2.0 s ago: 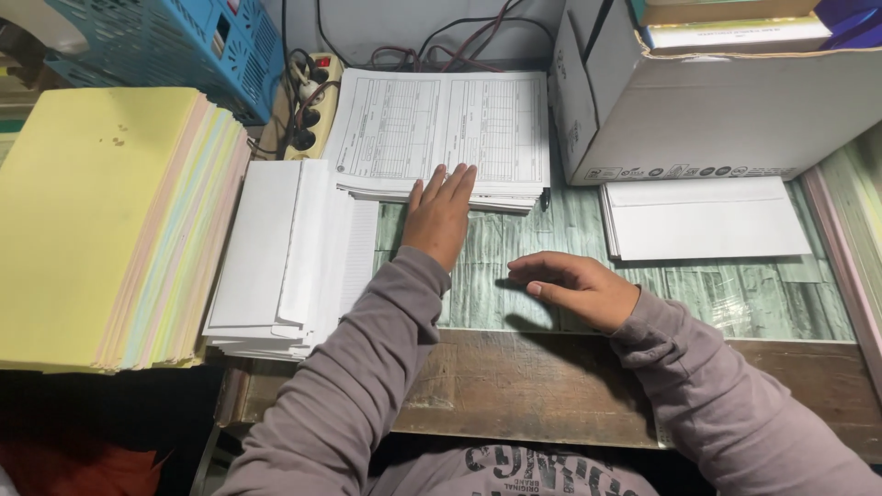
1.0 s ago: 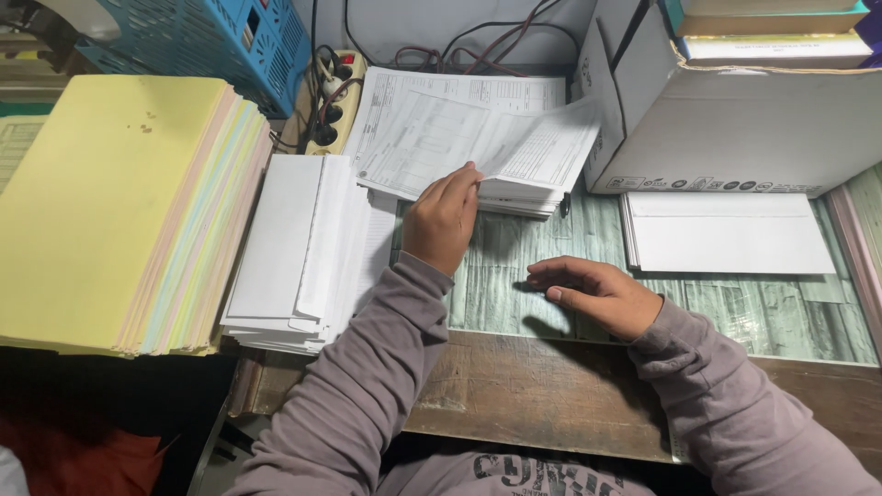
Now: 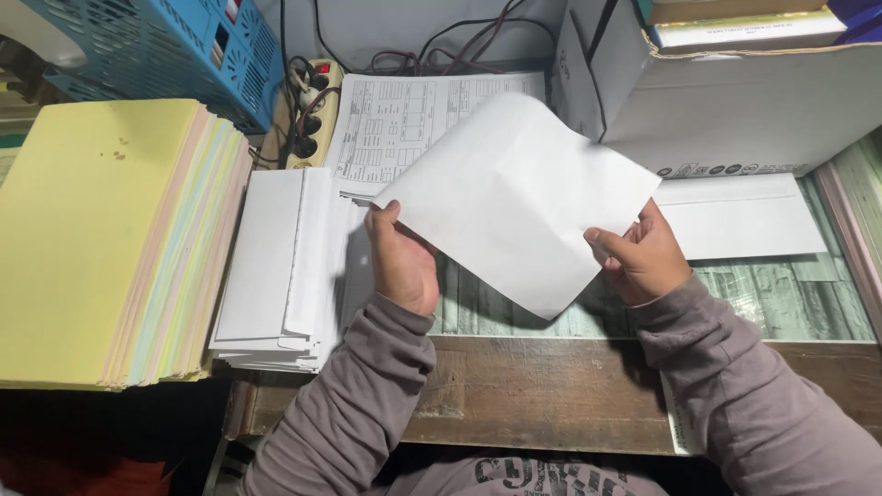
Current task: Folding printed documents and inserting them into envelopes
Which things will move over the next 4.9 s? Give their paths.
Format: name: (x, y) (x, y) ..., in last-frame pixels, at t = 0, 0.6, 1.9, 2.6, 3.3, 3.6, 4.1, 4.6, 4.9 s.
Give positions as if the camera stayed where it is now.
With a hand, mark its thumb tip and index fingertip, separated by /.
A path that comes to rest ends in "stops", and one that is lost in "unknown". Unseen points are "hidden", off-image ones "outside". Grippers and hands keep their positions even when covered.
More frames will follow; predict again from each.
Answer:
printed paper form: (517, 204) (523, 232) (507, 307) (497, 300) stops
left hand: (393, 206)/(392, 193) (482, 233)/(479, 210) (514, 319)/(522, 282) (485, 306)/(489, 261) (509, 329)/(496, 256) (532, 356)/(515, 258) (528, 367)/(515, 259) stops
right hand: (587, 235)/(608, 199) (607, 225)/(629, 175) (550, 288)/(546, 254) (559, 347)/(547, 278) (575, 372)/(542, 277) (554, 355)/(547, 264) (556, 356)/(570, 293) (576, 400)/(583, 375) (561, 271)/(558, 243)

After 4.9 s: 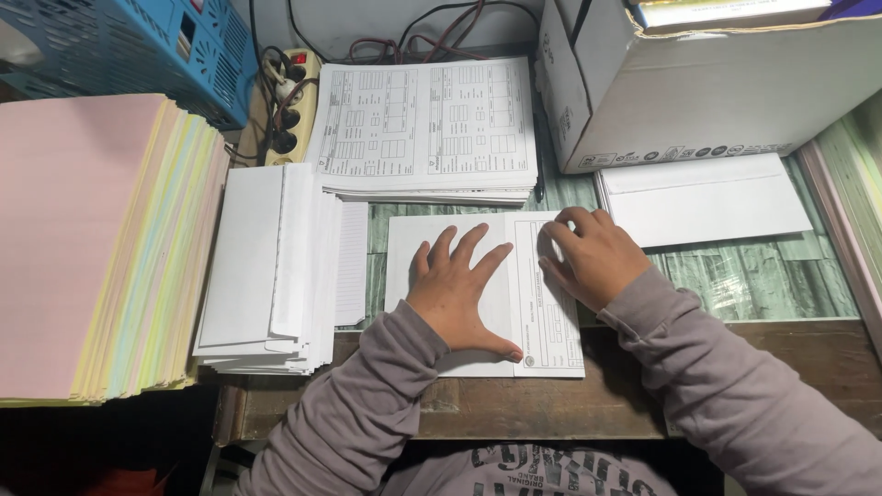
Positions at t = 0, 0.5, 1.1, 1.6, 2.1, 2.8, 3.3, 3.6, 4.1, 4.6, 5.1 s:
printed paper form: (493, 293) (490, 294) (498, 294) (514, 225) (541, 266) (542, 270) (536, 279) (533, 281) (511, 295) (499, 299) (501, 297)
left hand: (524, 363)/(506, 250) (525, 359)/(504, 236) (525, 359)/(504, 230) (496, 246)/(416, 159) (447, 242)/(452, 201) (539, 333)/(545, 291) (525, 317)/(517, 299) (508, 329)/(516, 268) (509, 317)/(514, 261) (499, 291)/(507, 244) (508, 378)/(517, 256)
right hand: (552, 261)/(548, 232) (550, 265)/(570, 192) (554, 272)/(579, 196) (613, 234)/(605, 218) (597, 297)/(601, 267) (581, 281)/(591, 269) (611, 263)/(594, 273) (612, 275)/(587, 274) (559, 290)/(555, 243) (533, 309)/(528, 267) (547, 348)/(539, 249)

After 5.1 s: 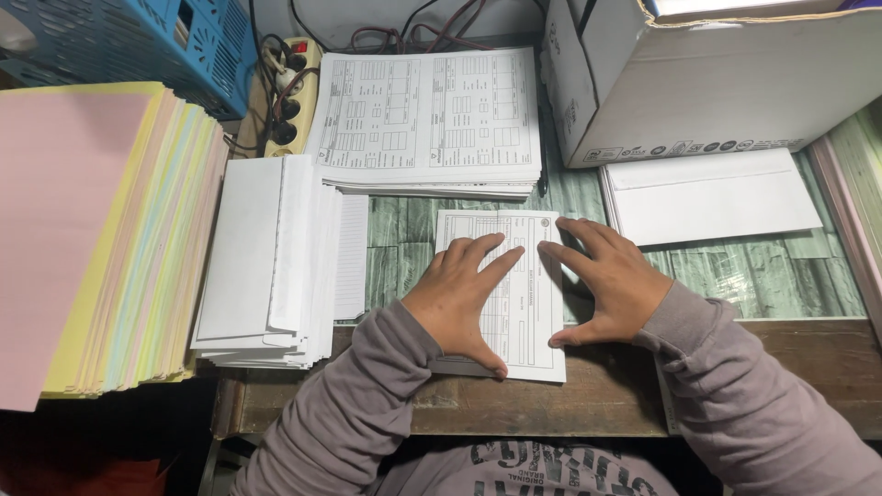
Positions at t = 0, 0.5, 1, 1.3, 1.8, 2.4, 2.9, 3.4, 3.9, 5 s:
printed paper form: (502, 293) (511, 294) (503, 297) (500, 296) (510, 287) (562, 195) (504, 297) (523, 305) (535, 302) (537, 310)
left hand: (508, 375)/(519, 251) (514, 387)/(519, 246) (530, 358)/(517, 233) (524, 293)/(495, 213) (511, 263)/(475, 183) (450, 204)/(460, 226) (480, 251)/(441, 218) (499, 255)/(492, 239) (510, 286)/(520, 270) (546, 378)/(542, 240)
right hand: (548, 345)/(541, 245) (532, 292)/(540, 209) (555, 267)/(578, 191) (551, 272)/(576, 190) (546, 267)/(574, 189) (640, 238)/(653, 220) (585, 344)/(558, 338) (543, 330)/(529, 279) (555, 319)/(547, 280) (549, 318)/(532, 267)

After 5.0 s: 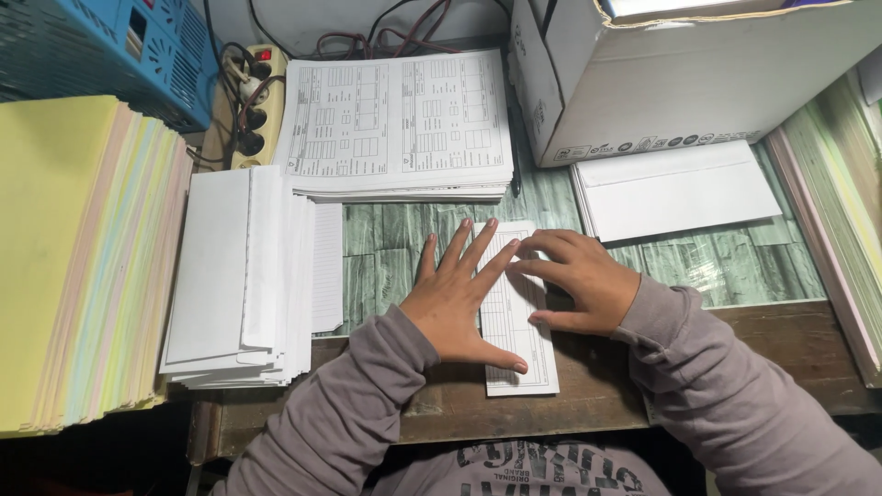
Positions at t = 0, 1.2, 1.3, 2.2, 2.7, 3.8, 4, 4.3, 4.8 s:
printed paper form: (515, 310) (517, 352) (517, 352) (526, 310) (542, 359) stops
white envelope: (675, 190) (527, 257) (514, 251) (581, 245) (488, 247) (506, 250) (507, 246) (512, 237) (509, 243)
left hand: (528, 378)/(517, 240) (535, 333)/(539, 273) (543, 304)/(535, 271) (530, 330)/(531, 269) (482, 240)/(481, 209) (497, 261)/(496, 231) (485, 253)/(480, 220) (465, 252)/(444, 187) (515, 295)/(441, 175)
right hand: (529, 316)/(509, 266) (545, 304)/(534, 288) (541, 306)/(531, 288) (593, 228)/(566, 195) (524, 275)/(516, 236) (511, 274)/(513, 223) (537, 265)/(529, 223) (532, 263)/(534, 240) (515, 276)/(518, 258)

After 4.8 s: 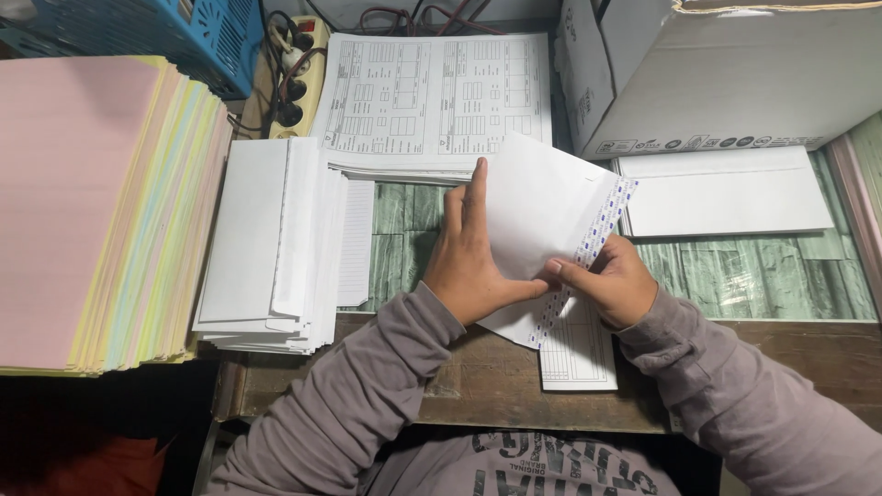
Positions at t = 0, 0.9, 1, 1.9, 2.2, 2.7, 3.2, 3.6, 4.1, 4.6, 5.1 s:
printed paper form: (576, 350) (576, 350) (576, 350) (576, 350) (576, 350) (570, 306) (589, 305) (643, 200) (623, 203) (622, 178) (576, 171)
white envelope: (544, 234) (545, 230) (543, 232) (525, 249) (509, 225) (484, 198) (488, 202) (489, 203) (492, 204) (500, 207) (486, 192)
left hand: (545, 287)/(481, 159) (537, 271)/(478, 147) (534, 268)/(474, 146) (503, 239)/(476, 176) (476, 208)/(460, 165) (478, 196)/(425, 155) (484, 200)/(430, 158) (486, 208)/(425, 157) (497, 216)/(430, 155) (504, 220)/(439, 153) (495, 217)/(424, 144)
right hand: (544, 269)/(549, 250) (546, 260)/(550, 236) (551, 255)/(557, 233) (565, 264)/(550, 268) (573, 265)/(557, 258) (566, 290)/(540, 273) (569, 278)/(566, 259) (675, 194)/(701, 182) (670, 197)/(680, 161) (635, 212)/(669, 158) (562, 301)/(605, 192)

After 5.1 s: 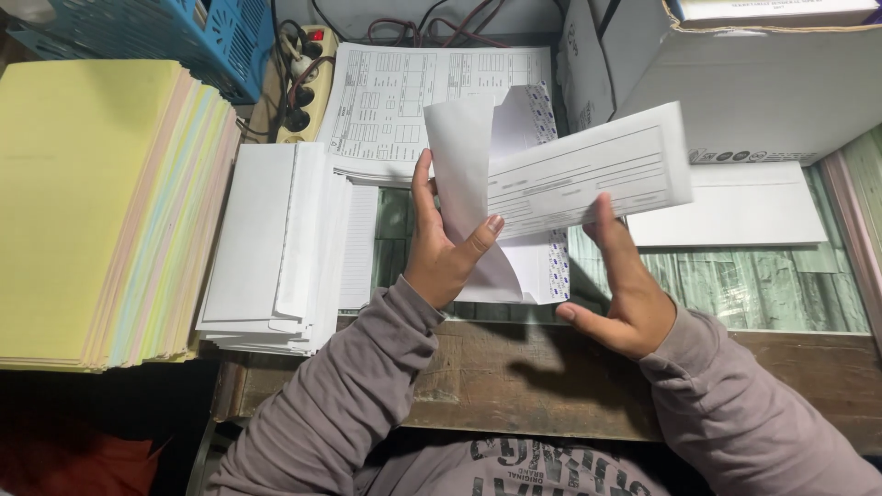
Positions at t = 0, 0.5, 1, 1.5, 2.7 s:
printed paper form: (579, 175) (582, 239) (566, 300) (561, 244) (608, 216)
left hand: (498, 221)/(429, 150) (515, 238)/(437, 150) (522, 244)/(440, 155) (506, 227)/(427, 154) (519, 240)/(438, 154)
right hand: (562, 305)/(605, 199) (640, 223)/(680, 163) (588, 292)/(602, 256) (611, 275)/(583, 249) (600, 282)/(592, 218)

